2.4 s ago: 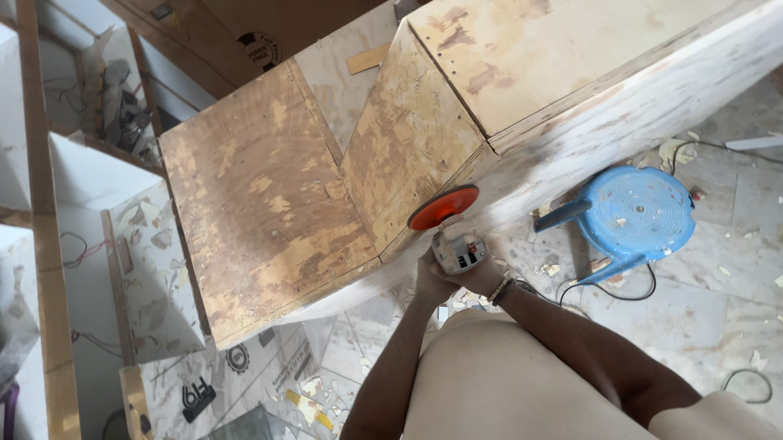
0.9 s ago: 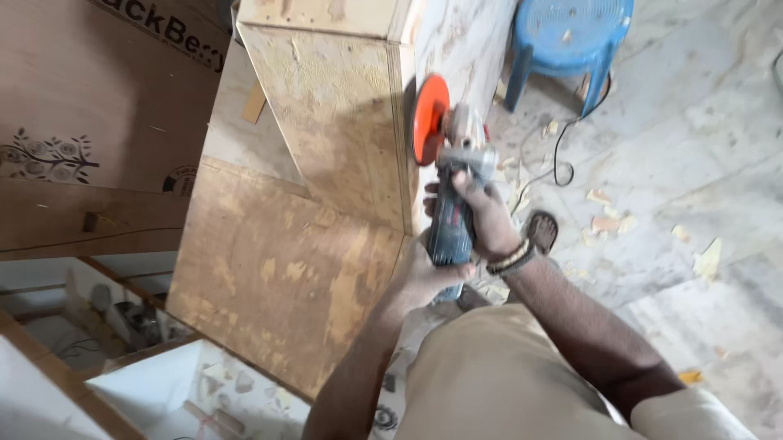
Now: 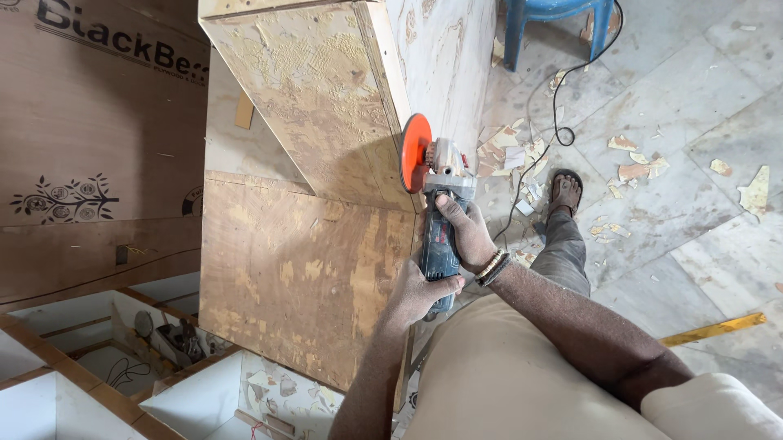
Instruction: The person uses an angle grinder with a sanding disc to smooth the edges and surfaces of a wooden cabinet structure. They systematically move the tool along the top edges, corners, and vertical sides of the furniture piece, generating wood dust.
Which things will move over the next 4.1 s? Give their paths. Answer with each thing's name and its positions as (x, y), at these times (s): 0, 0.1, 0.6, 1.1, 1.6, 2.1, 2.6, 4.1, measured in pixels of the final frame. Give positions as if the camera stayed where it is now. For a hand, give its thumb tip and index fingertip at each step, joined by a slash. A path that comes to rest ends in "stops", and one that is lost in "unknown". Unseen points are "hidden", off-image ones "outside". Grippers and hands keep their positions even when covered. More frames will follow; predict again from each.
angle grinder with orange sanding disc: (443, 202) (444, 214) (446, 217) (450, 238) (444, 262) (443, 274) (455, 272) (457, 281)
left hand: (459, 280)/(452, 260) (457, 289)/(451, 273) (453, 296)/(448, 281) (456, 315)/(451, 296) (450, 341)/(443, 315) (445, 347)/(442, 324) (456, 349)/(449, 320) (459, 354)/(455, 340)
right hand: (443, 198)/(432, 201) (443, 207)/(432, 213) (446, 215)/(435, 218) (448, 234)/(438, 237) (445, 263)/(434, 261) (445, 269)/(434, 270) (453, 269)/(443, 273) (458, 272)/(444, 278)

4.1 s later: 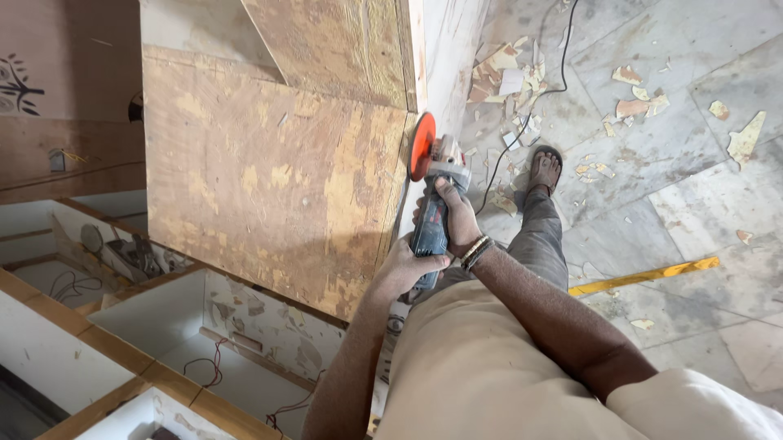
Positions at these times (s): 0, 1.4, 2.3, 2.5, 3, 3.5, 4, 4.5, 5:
angle grinder with orange sanding disc: (440, 189) (430, 145) (423, 77) (418, 33) outside outside (441, 46) (452, 147) (445, 175)
left hand: (446, 260)/(442, 250) (437, 218)/(432, 210) (437, 156)/(429, 145) (437, 124)/(426, 113) (436, 34)/(422, 24) (445, 15)/(427, 7) (459, 131)/(447, 117) (457, 218)/(452, 206) (454, 246)/(449, 234)
right hand: (442, 180)/(427, 191) (433, 141)/(419, 151) (422, 69)/(410, 84) (420, 25)/(406, 42) outside outside (444, 37)/(429, 54) (458, 139)/(441, 151) (451, 168)/(436, 180)

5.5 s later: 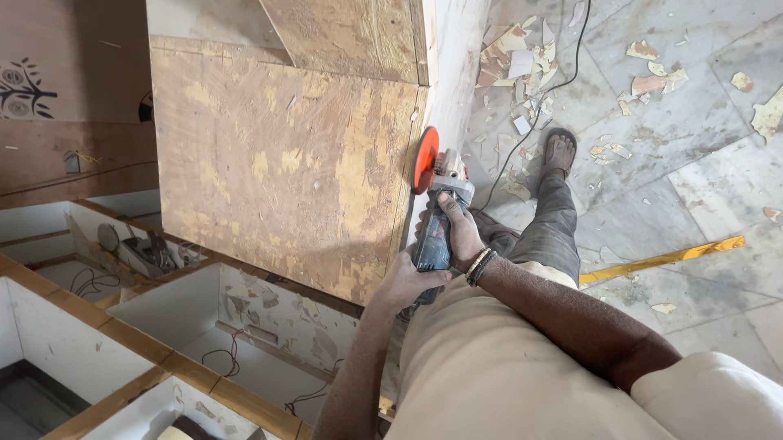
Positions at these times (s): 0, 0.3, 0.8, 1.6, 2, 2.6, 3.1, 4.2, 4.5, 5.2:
angle grinder with orange sanding disc: (442, 200) (439, 215) (443, 190) (449, 190) (455, 178) (459, 176) (459, 169) (450, 218) (435, 242) (541, 179)
left hand: (447, 276)/(440, 250) (444, 290)/(437, 259) (446, 266)/(442, 251) (455, 262)/(452, 249) (463, 250)/(458, 238) (468, 244)/(462, 235) (470, 238)/(463, 232) (457, 293)/(446, 268) (442, 322)/(433, 298) (552, 266)/(534, 242)
right hand: (444, 196)/(431, 206) (440, 212)/(427, 219) (444, 185)/(429, 196) (452, 184)/(437, 194) (458, 171)/(443, 182) (461, 166)/(445, 180) (463, 159)/(446, 174) (455, 211)/(438, 222) (438, 238)/(424, 246) (548, 175)/(522, 186)

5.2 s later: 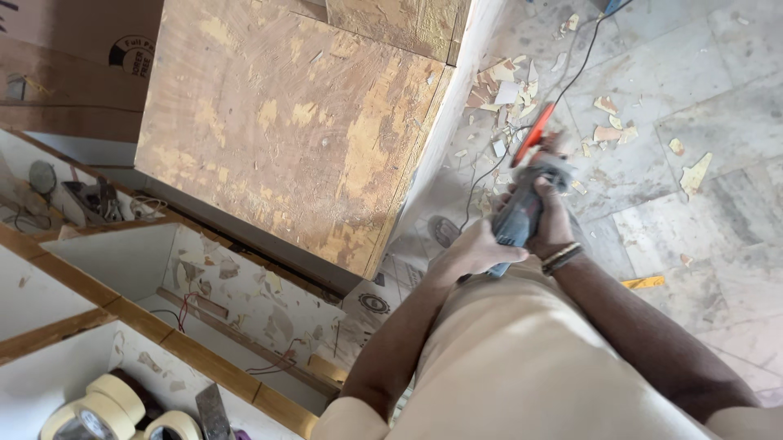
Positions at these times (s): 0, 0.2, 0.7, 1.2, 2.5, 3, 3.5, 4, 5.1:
angle grinder with orange sanding disc: (533, 181) (579, 156) (671, 108) (728, 71) (679, 88) (674, 85) (617, 77) (606, 83) (470, 205)
left hand: (522, 258)/(509, 237) (576, 225)/(541, 197) (440, 126)/(434, 126) (429, 134)/(429, 133) (552, 214)/(539, 226) (548, 223)/(538, 231) (631, 161)/(600, 155) (622, 175)/(579, 155) (484, 275)/(445, 245)
right hand: (540, 180)/(512, 185) (590, 153)/(562, 159) (693, 80)/(657, 92) (759, 40)/(718, 49) (700, 58)/(666, 69) (695, 54)/(661, 68) (636, 65)/(603, 79) (624, 70)/(586, 81) (477, 184)/(458, 202)

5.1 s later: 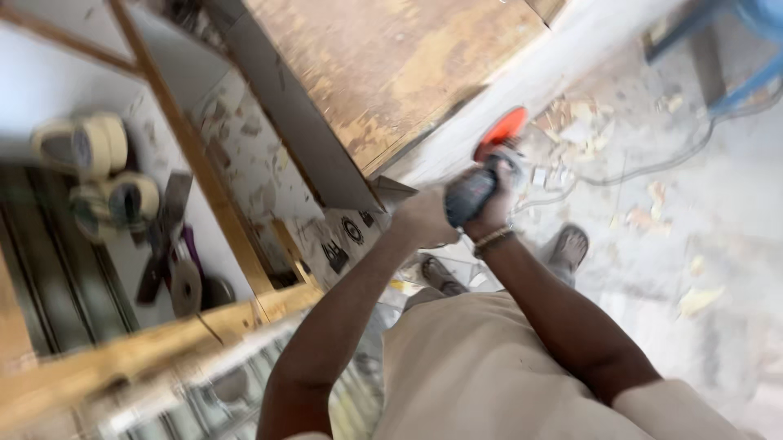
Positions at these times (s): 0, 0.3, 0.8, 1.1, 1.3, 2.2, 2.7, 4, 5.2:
angle grinder with orange sanding disc: (487, 174) (447, 156) (421, 150) (417, 171) (443, 198) (448, 160) (390, 166) (379, 165) (375, 169)
left hand: (457, 236)/(443, 193) (407, 223)/(395, 181) (379, 213)/(372, 178) (377, 234)/(365, 197) (410, 258)/(400, 228) (451, 211)/(436, 179) (433, 196)/(420, 181) (422, 197)/(407, 179) (419, 200)/(404, 184)
right hand: (505, 162)/(478, 169) (462, 150)/(432, 155) (431, 145)/(409, 149) (424, 170)/(408, 170) (438, 200)/(433, 201) (431, 197)/(432, 168) (392, 203)/(392, 184) (380, 198)/(380, 178) (376, 204)/(376, 181)

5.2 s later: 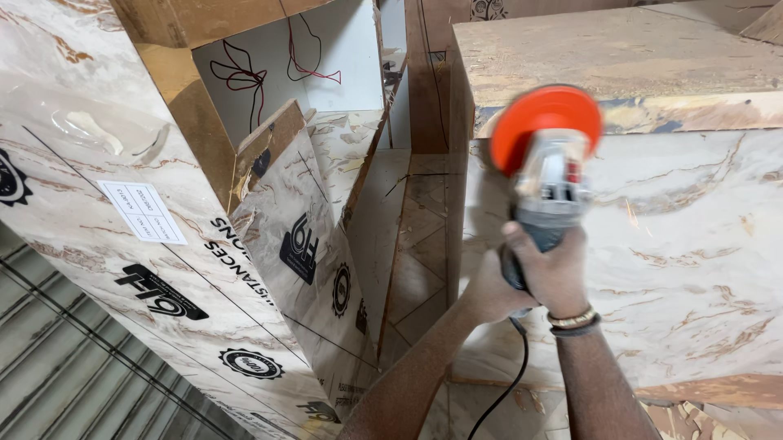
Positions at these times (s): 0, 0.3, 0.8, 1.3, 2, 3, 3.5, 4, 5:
angle grinder with orange sanding disc: (548, 186) (548, 188) (539, 180) (545, 186) (549, 199) (548, 192) (555, 193) (592, 199) (538, 200)
left hand: (551, 296)/(542, 265) (545, 296)/(535, 264) (544, 292)/(535, 256) (548, 295)/(537, 252) (549, 301)/(537, 266) (545, 302)/(534, 266) (560, 306)/(551, 274) (583, 307)/(569, 270) (570, 295)/(558, 263)
right hand: (508, 226)/(527, 208) (508, 225)/(522, 211) (496, 219)/(514, 209) (506, 223)/(520, 217) (507, 236)/(524, 221) (505, 233)/(523, 216) (516, 237)/(537, 217) (550, 235)/(570, 219) (512, 242)/(538, 215)

